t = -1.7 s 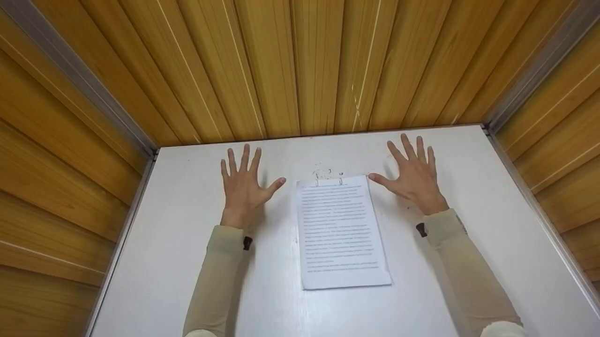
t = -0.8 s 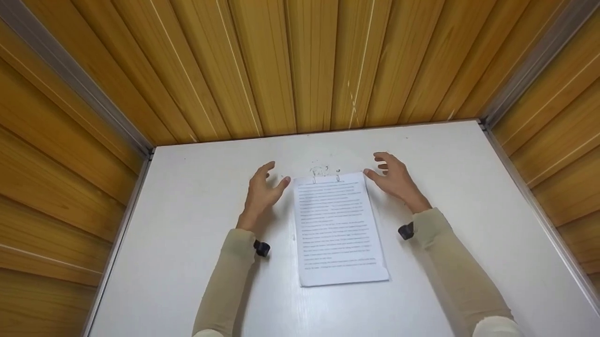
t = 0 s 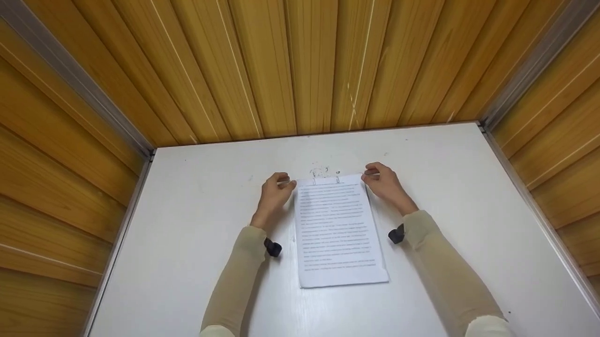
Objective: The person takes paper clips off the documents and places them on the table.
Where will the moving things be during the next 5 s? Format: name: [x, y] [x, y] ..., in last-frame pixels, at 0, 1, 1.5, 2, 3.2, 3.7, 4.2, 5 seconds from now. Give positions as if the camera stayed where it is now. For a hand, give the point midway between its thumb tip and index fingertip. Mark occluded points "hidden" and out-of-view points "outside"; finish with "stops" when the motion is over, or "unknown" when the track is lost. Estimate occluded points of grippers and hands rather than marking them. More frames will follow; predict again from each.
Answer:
left hand: [296, 180] [300, 187] [301, 188] stops
right hand: [370, 175] [367, 184] [367, 183] [368, 182] [353, 175] [344, 181] stops

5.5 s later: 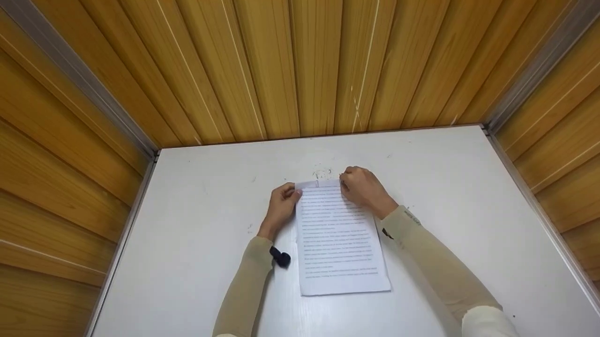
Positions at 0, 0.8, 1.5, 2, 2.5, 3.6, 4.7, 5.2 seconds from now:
right hand: [347, 184] [348, 182] [348, 181] [348, 181] [348, 178] [348, 178] [348, 176] [354, 170]

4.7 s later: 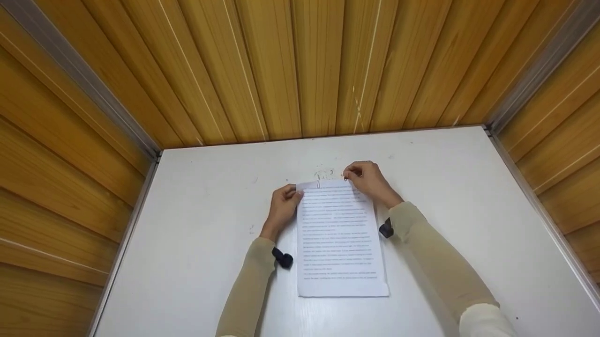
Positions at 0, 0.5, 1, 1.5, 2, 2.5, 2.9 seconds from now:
green paper clip: [347, 178] [351, 176] [371, 173] [390, 181] [392, 190] stops
right hand: [350, 176] [356, 170] [377, 169] [395, 176] [397, 188] stops

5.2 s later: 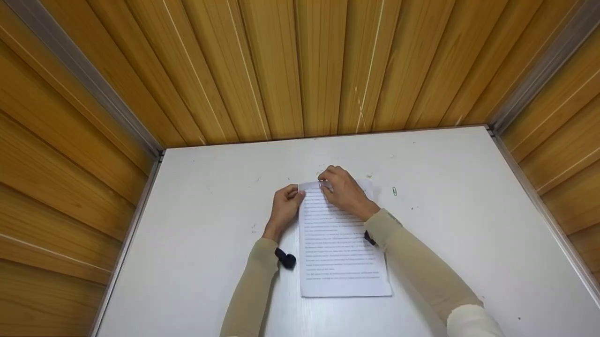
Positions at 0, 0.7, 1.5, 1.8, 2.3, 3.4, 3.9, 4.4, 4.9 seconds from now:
pink paper clip: [321, 184] [320, 185] [321, 184] [321, 184] [321, 183] [321, 182] [322, 183] [324, 184] [329, 176]
right hand: [325, 187] [323, 187] [324, 187] [325, 185] [325, 184] [325, 179] [326, 181] [326, 180] [331, 171]

